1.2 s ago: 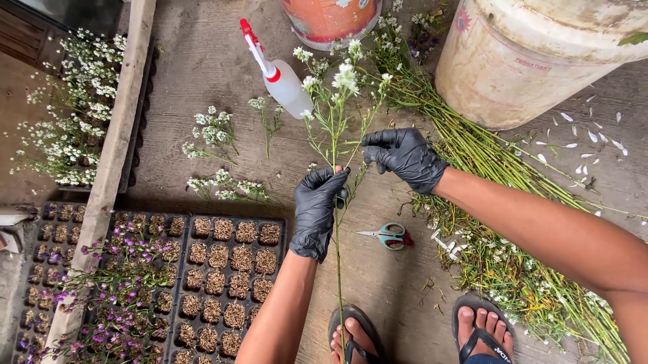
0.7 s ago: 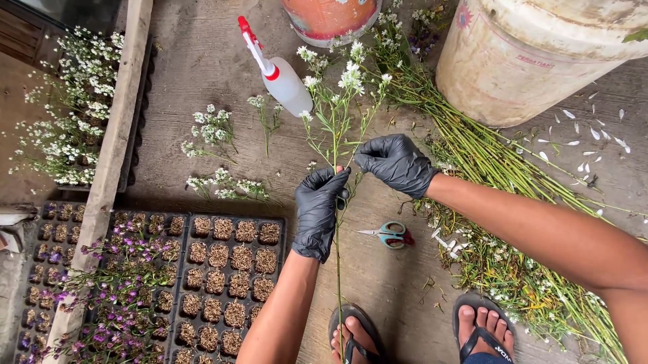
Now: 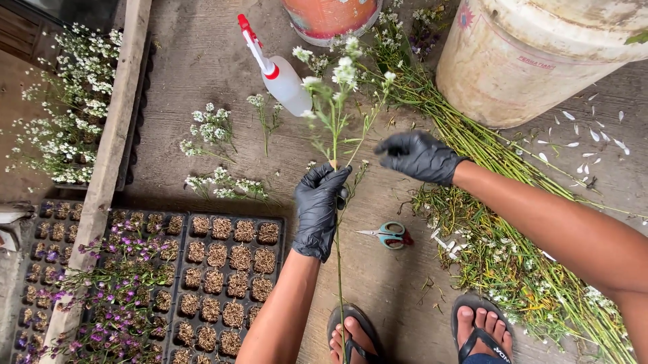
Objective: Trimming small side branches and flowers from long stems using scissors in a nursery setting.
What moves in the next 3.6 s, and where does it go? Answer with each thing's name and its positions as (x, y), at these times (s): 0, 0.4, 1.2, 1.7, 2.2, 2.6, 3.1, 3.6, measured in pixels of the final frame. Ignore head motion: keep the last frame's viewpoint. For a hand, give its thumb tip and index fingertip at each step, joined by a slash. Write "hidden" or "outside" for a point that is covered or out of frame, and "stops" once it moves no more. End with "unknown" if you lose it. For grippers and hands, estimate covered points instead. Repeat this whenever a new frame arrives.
right hand: (379, 164)/(377, 154) (362, 154)/(361, 144) (361, 160)/(363, 158) (392, 187)/(399, 182) (347, 146)/(360, 150) (350, 150)/(367, 152) (356, 161)/(375, 159) (401, 187)/(410, 184)

